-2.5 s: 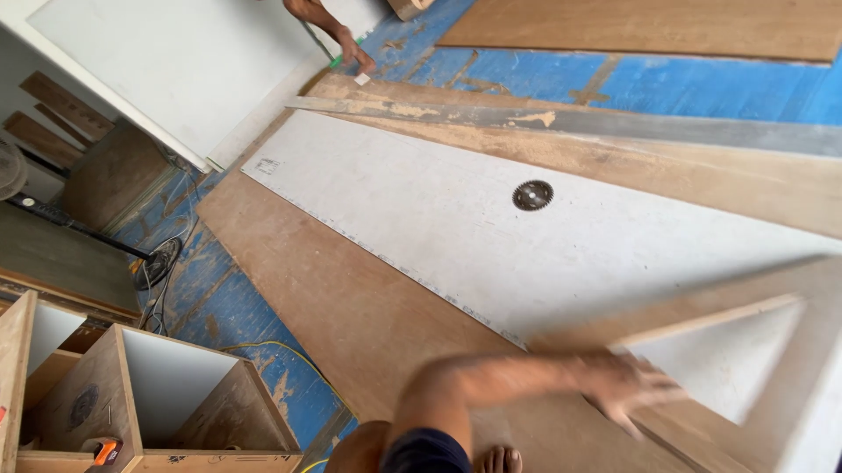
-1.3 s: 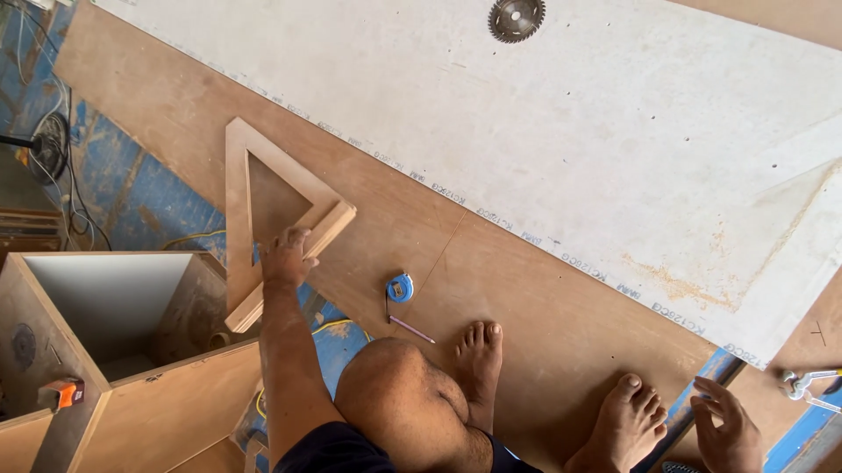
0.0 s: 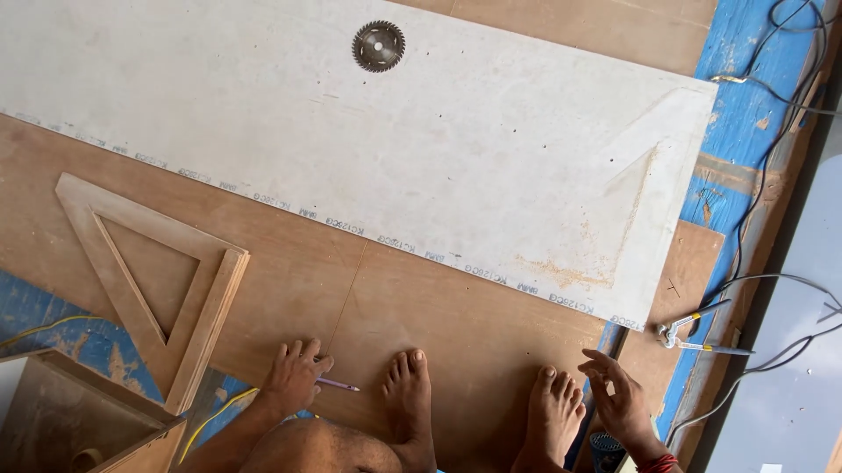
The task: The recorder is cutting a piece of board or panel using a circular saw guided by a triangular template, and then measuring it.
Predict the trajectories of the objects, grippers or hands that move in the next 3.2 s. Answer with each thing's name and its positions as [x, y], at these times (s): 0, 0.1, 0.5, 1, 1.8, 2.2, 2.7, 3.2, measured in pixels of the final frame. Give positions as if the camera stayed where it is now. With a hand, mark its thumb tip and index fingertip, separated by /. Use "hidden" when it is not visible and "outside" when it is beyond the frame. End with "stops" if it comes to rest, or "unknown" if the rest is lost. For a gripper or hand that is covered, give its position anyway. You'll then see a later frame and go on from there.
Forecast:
blue tape measure: hidden hidden hidden [413, 371] [388, 341] [308, 267] [390, 206] [502, 240]
pink pencil: [335, 384] [335, 384] [343, 375] [439, 335] [530, 371] [576, 390] hidden hidden
left hand: [315, 385]/[328, 361] [318, 388]/[327, 363] [325, 383]/[330, 363] [426, 359]/[426, 347] [410, 333]/[407, 332] [328, 275]/[311, 263] [374, 187]/[390, 195] [436, 210]/[498, 206]
right hand: [589, 371]/[587, 351] [587, 369]/[585, 348] [576, 365]/[572, 342] [542, 372]/[533, 348] [555, 365]/[544, 366] [570, 395]/[570, 382] [618, 376]/[601, 357] [732, 308]/[732, 302]

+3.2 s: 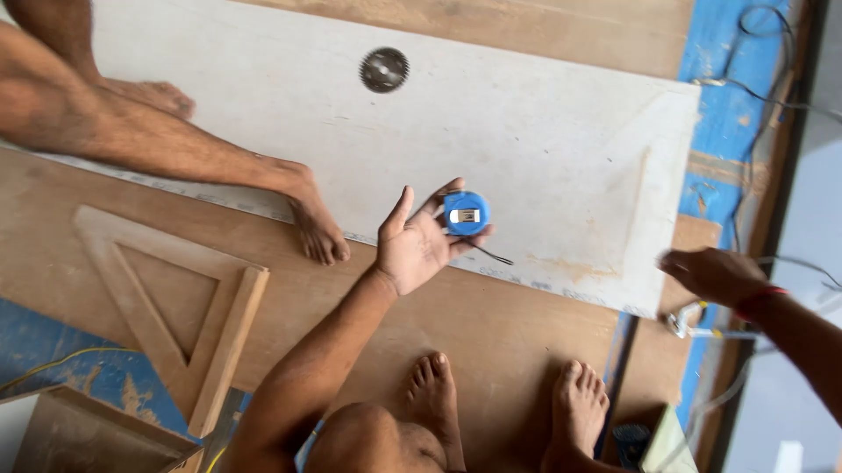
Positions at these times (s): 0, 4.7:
blue tape measure: [464, 214] [669, 338]
left hand: [403, 184]/[459, 181] [548, 406]/[544, 390]
right hand: [667, 277]/[668, 272] [655, 331]/[675, 327]

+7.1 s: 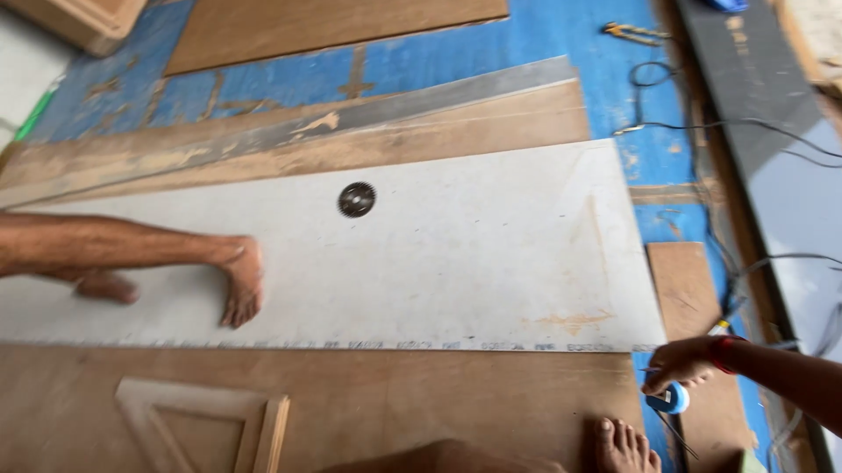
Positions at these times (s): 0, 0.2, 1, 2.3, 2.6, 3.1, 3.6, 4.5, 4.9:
blue tape measure: [667, 397] [649, 400] [522, 404] [478, 427] [503, 457] [521, 463] outside outside outside
pink pencil: hidden hidden [531, 385] [624, 188] [550, 284] [565, 302] [569, 301] [600, 348] [598, 346]
right hand: [639, 396]/[661, 393] [632, 400]/[653, 399] [520, 401]/[532, 404] [614, 222]/[622, 219] [538, 294]/[529, 300] [549, 302]/[547, 315] [553, 300]/[558, 316] [590, 351]/[600, 367] [593, 350]/[598, 360]

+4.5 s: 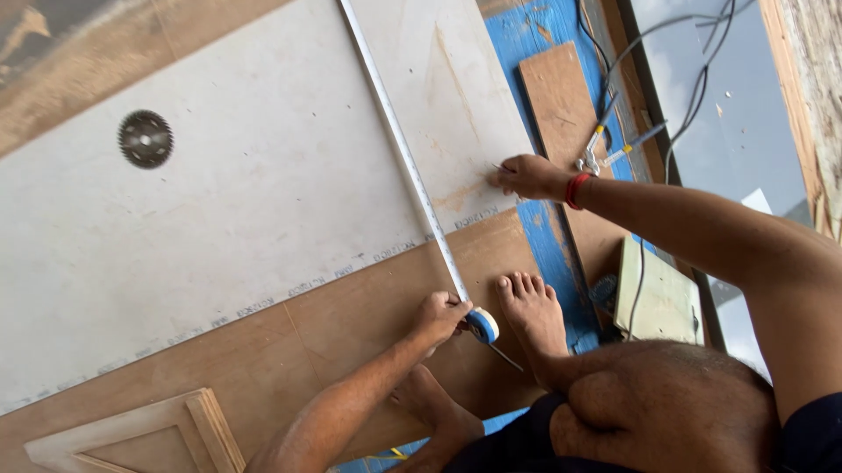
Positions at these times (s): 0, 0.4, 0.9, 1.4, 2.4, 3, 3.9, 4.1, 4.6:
blue tape measure: [482, 326] [496, 309] [492, 311] [492, 316] stops
pink pencil: [504, 169] [501, 167] [508, 174] [511, 180] [510, 185] stops
left hand: [471, 302]/[468, 308] [481, 288]/[472, 294] [478, 292]/[471, 302] [479, 296]/[473, 305] [478, 303]/[473, 311] stops
right hand: [494, 177]/[506, 189] [497, 175]/[504, 181] [503, 179]/[508, 180] [507, 187]/[508, 182] [505, 191]/[507, 186] stops

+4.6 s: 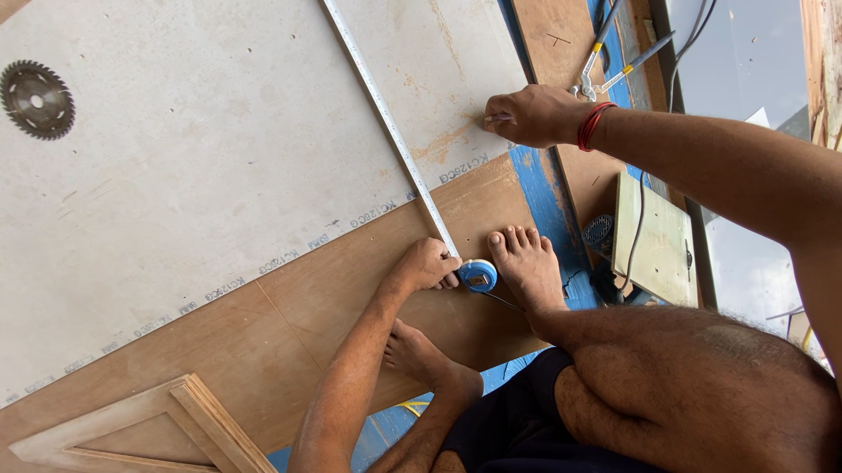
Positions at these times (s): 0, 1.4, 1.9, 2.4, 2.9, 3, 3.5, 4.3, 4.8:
blue tape measure: [478, 276] [477, 274] [478, 273] [478, 272] [476, 271] [477, 271] [474, 270] [474, 276] [459, 273]
pink pencil: [499, 117] [503, 132] [502, 133] [502, 134] [501, 133] [495, 146] [469, 241] [466, 259] hidden
left hand: [460, 259]/[455, 269] [461, 257]/[454, 266] [462, 258]/[456, 265] [464, 255]/[455, 265] [462, 248]/[453, 264] [462, 249]/[454, 263] [460, 256]/[450, 265] [403, 205]/[443, 212] [319, 202]/[417, 149]
right hand: [494, 127]/[495, 120] [517, 265]/[502, 233] [514, 262]/[500, 234] [514, 262]/[502, 234] [514, 263]/[501, 235] [513, 261]/[501, 235] [486, 258]/[459, 249] [496, 270]/[456, 270] [472, 253]/[482, 235]

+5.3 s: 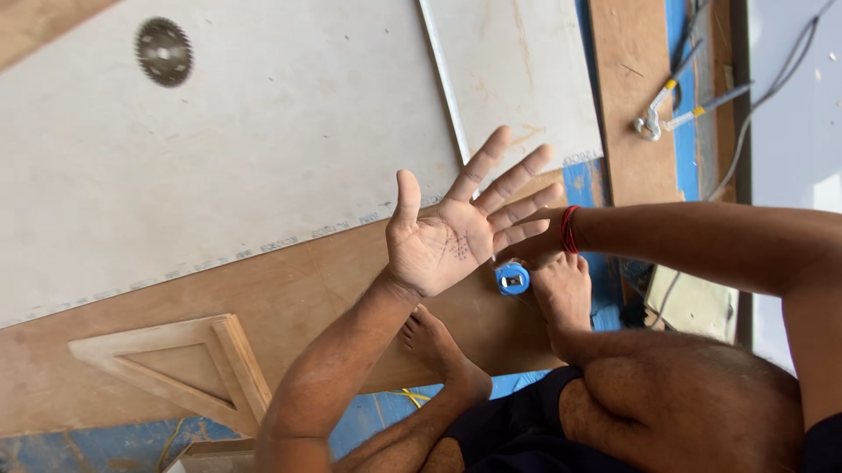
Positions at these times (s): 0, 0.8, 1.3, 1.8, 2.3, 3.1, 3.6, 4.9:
blue tape measure: [512, 277] [517, 281] [527, 275] [527, 276] [531, 271] [535, 263] stops
left hand: [391, 170]/[499, 131] [210, 260]/[316, 182] [186, 264]/[291, 180] [203, 249]/[325, 182] [213, 241]/[332, 180] [217, 238]/[329, 183] [201, 241]/[308, 177] [214, 242]/[319, 182]
right hand: [516, 247]/[513, 223] [523, 263]/[499, 268] [548, 255]/[511, 258] [555, 262]/[511, 261] [556, 264]/[514, 258] [567, 264]/[526, 267] [570, 256]/[531, 267] [572, 258]/[535, 263]

